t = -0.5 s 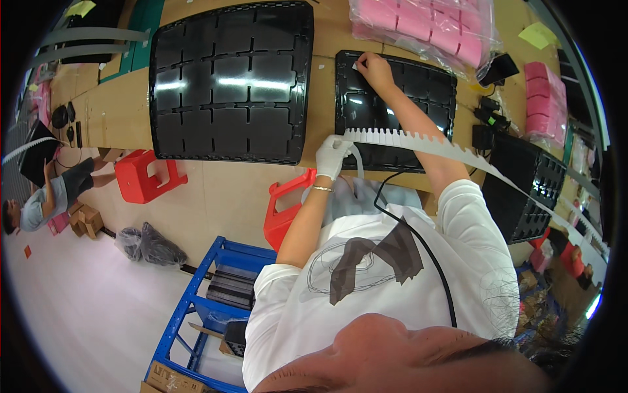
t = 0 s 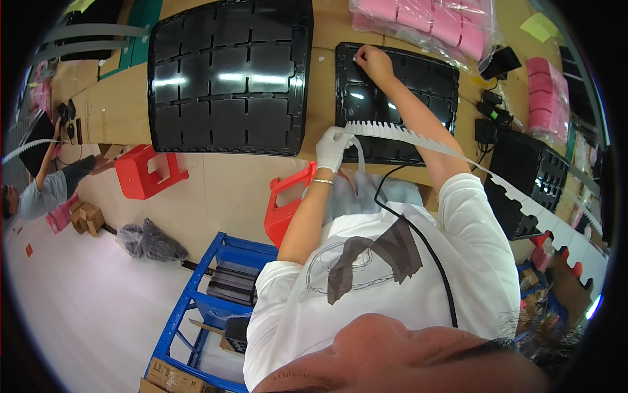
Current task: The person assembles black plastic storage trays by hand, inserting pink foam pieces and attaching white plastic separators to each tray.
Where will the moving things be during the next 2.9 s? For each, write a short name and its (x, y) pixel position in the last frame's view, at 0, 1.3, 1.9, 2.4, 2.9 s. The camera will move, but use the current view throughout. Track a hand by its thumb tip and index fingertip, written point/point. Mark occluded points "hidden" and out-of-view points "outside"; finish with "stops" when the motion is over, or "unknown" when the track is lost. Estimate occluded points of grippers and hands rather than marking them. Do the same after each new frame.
long white notched strip: (446, 149) (340, 4) (240, 65) (234, 70) (278, 32)
left hand: (349, 135)/(347, 134) (380, 148)/(377, 146) (386, 153)/(381, 151) (385, 152)/(381, 150) (399, 148)/(398, 145)
right hand: (357, 60)/(361, 58) (436, 148)/(440, 148) (432, 148)/(435, 148) (433, 157)/(435, 156) (413, 152)/(410, 146)

